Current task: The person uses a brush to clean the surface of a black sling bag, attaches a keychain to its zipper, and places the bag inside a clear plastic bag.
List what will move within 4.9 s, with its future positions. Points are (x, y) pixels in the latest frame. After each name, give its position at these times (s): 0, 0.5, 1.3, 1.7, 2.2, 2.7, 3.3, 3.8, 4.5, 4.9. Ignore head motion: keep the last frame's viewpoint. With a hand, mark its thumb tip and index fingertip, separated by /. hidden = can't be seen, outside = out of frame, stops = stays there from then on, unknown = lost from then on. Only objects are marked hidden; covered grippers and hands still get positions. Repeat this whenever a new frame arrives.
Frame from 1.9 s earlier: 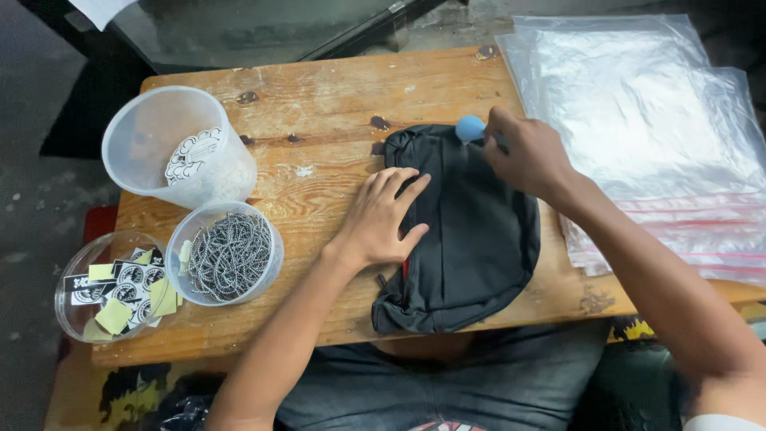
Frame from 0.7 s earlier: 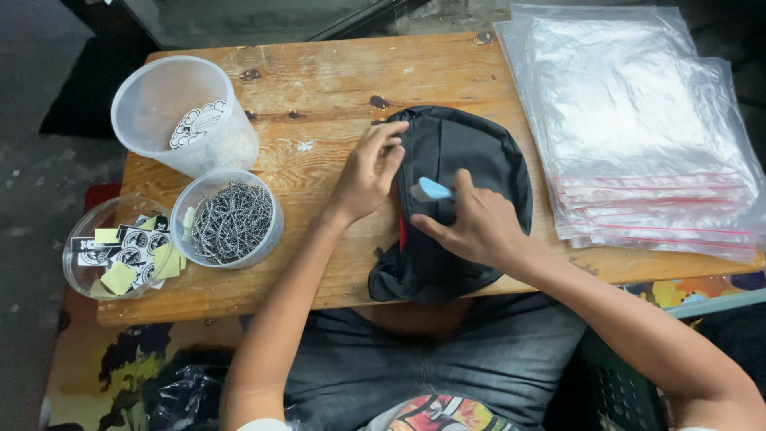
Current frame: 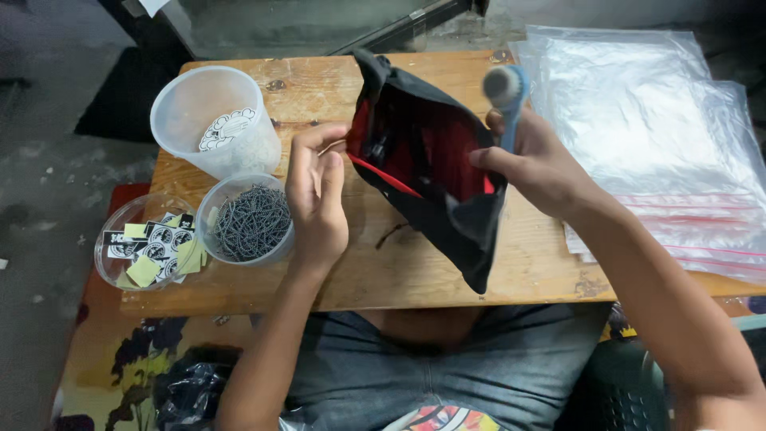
black sling bag with red lining: (429, 162) (518, 201) (457, 209) stops
small blue brush: (511, 110) (566, 143) (547, 163) (668, 169) (678, 168) stops
skull and crossbones tag: hidden hidden hidden hidden hidden (222, 131) (222, 131) (223, 135) (262, 129) (474, 185)
silver ball chain: hidden hidden hidden hidden hidden hidden (195, 116) (275, 155) (410, 195) (515, 228)
left hand: (331, 161)/(344, 139) (471, 217)/(484, 172) (487, 228)/(479, 211) (616, 231)/(619, 197) (452, 218)/(451, 196) (206, 239)/(218, 229) (207, 183)/(204, 144) (212, 182)/(202, 141) (271, 148)/(236, 108) (476, 174)/(474, 177)
right hand: (477, 161)/(493, 145) (532, 174)/(534, 161) (542, 187)/(545, 176) (674, 194)/(667, 181) (466, 163)/(469, 168) (272, 184)/(267, 192) (224, 84)/(227, 95) (254, 141)/(249, 128) (306, 122)/(306, 122) (519, 182)/(507, 182)

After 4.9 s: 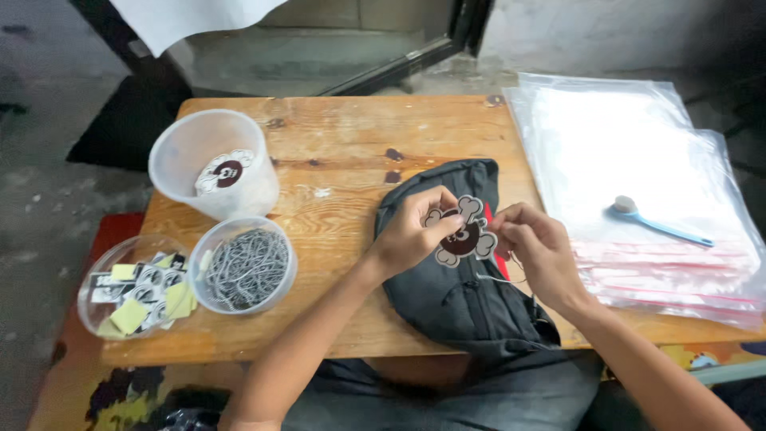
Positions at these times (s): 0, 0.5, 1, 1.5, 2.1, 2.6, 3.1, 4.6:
skull and crossbones tag: (461, 235) (463, 251) (466, 253) (467, 253) (467, 253) (466, 249) (458, 245) (432, 237)
silver ball chain: (503, 277) (484, 250) (480, 251) (479, 252) (479, 253) (478, 249) (471, 245) (481, 254)
left hand: (463, 224)/(461, 227) (472, 246)/(467, 252) (472, 250)/(466, 255) (472, 252)/(468, 256) (470, 250)/(469, 254) (469, 248)/(466, 252) (465, 243)/(460, 244) (475, 275)/(485, 258)
right hand: (505, 231)/(493, 230) (486, 256)/(483, 248) (482, 258)/(478, 254) (480, 258)/(474, 256) (481, 260)/(478, 257) (483, 256)/(476, 252) (473, 264)/(467, 242) (488, 261)/(486, 253)

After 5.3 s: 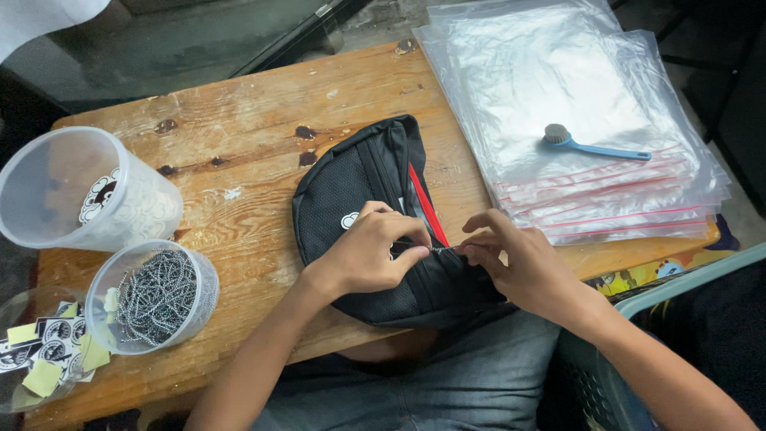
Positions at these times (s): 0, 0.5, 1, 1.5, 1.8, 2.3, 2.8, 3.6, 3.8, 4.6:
silver ball chain: (440, 249) (463, 246) (455, 251) (473, 266) (470, 259) (473, 255) (466, 259) (477, 262) stops
left hand: (428, 259)/(426, 258) (460, 254)/(463, 254) (457, 256)/(458, 258) (469, 272)/(468, 276) (466, 271)/(474, 272) (478, 267)/(478, 267) (471, 267)/(466, 269) (479, 278)/(478, 273) (476, 268)/(476, 270) (476, 267)/(476, 269)
right hand: (471, 258)/(463, 238) (469, 256)/(468, 246) (469, 282)/(484, 265) (489, 267)/(486, 265) (485, 265)/(476, 238) (494, 259)/(489, 234) (496, 258)/(486, 242) (488, 260)/(487, 249) (481, 263)/(493, 241) (481, 274)/(483, 279)

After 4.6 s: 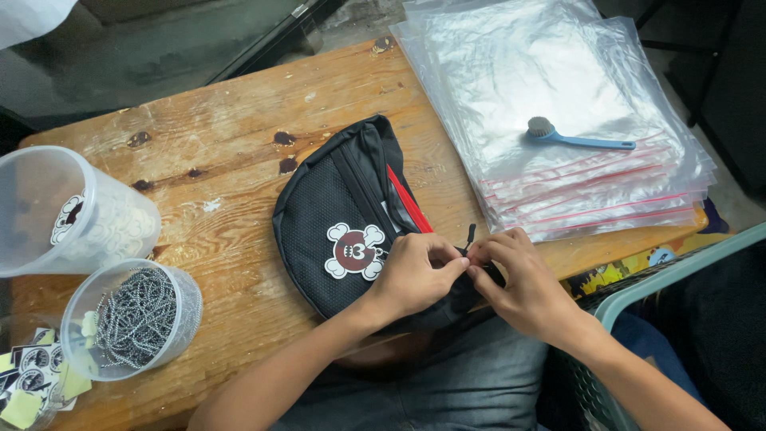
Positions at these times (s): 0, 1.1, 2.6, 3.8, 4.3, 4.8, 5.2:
skull and crossbones tag: (354, 251) (349, 236) (384, 259) (396, 263) (404, 262) (412, 263) (418, 264)
silver ball chain: (464, 260) (433, 259) (463, 251) (459, 258) (455, 261) stops
left hand: (465, 268)/(465, 270) (397, 258)/(406, 253) (455, 267)/(461, 264) (455, 266)/(460, 257) (451, 271)/(457, 259) (449, 267)/(463, 258) (453, 269)/(459, 272)
right hand: (471, 275)/(473, 280) (486, 258)/(482, 258) (469, 260)/(465, 244) (466, 269)/(471, 239) (466, 278)/(460, 267) (462, 271)/(458, 262) (469, 266)/(455, 266)

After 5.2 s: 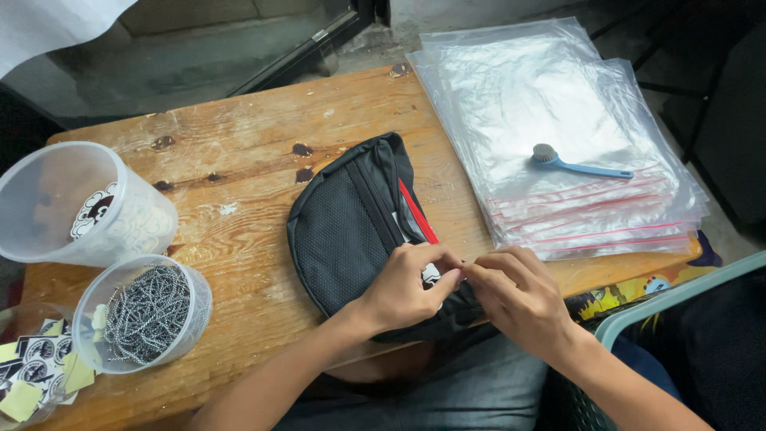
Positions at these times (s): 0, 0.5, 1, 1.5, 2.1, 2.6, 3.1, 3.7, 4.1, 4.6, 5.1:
skull and crossbones tag: (429, 274) (432, 279) (433, 297) (435, 299) (440, 288) (438, 297) (439, 296) (440, 295) stops
left hand: (463, 280)/(469, 283) (461, 289)/(455, 289) (451, 282)/(448, 289) (465, 286)/(463, 290) (458, 288)/(458, 288) (462, 283)/(461, 291) (464, 278)/(465, 284) (460, 278)/(465, 283) (460, 273)/(467, 276) (455, 272)/(458, 274) (456, 272)/(459, 274)
right hand: (479, 277)/(466, 276) (471, 288)/(471, 288) (471, 283)/(475, 279) (467, 290)/(474, 295) (472, 279)/(475, 297) (468, 277)/(473, 281) (475, 276)/(469, 278) (471, 277)/(470, 277) (480, 274)/(476, 266) (480, 273)/(470, 276) (479, 276)/(476, 272)

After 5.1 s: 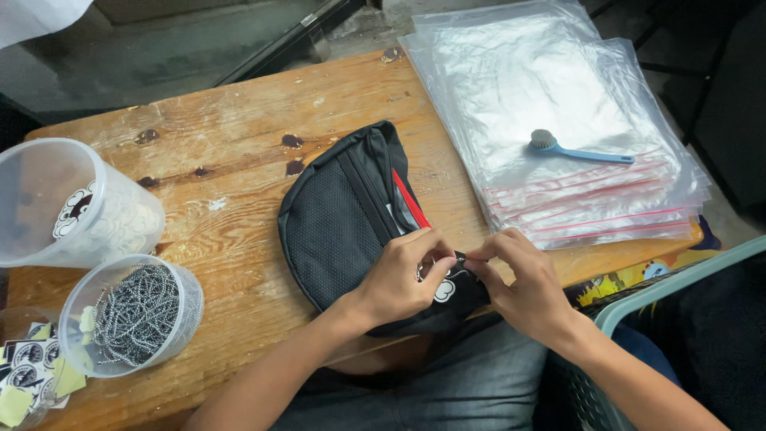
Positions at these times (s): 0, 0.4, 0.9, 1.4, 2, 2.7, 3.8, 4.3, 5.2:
black sling bag with red lining: (363, 226) (363, 226) (363, 226) (368, 249) (391, 245) outside (678, 391) (678, 391) hidden
small blue brush: (578, 152) (578, 152) (578, 152) (578, 152) (578, 152) (578, 152) (564, 153) (571, 143) (365, 300)
skull and crossbones tag: (434, 281) (435, 280) (387, 265) (387, 265) (348, 251) (716, 365) (654, 398) (654, 398) hidden
silver ball chain: (460, 265) (456, 268) (413, 279) (432, 285) (339, 313) (646, 354) (629, 384) (629, 384) hidden
clear plastic zip bag: hidden hidden hidden hidden hidden hidden (571, 153) (554, 149) (345, 201)
left hand: (451, 265)/(455, 267) (447, 272)/(448, 268) (416, 321)/(419, 329) (420, 371)/(432, 363) (305, 306)/(280, 303) (708, 335)/(754, 262) (491, 209)/(510, 189) (479, 216)/(479, 214) (329, 329)/(298, 312)
right hand: (475, 267)/(473, 264) (473, 274)/(466, 279) (410, 292)/(406, 267) (354, 179)/(327, 136) (483, 208)/(500, 219) outside (575, 161)/(575, 149) (579, 160)/(581, 150) (368, 318)/(358, 307)

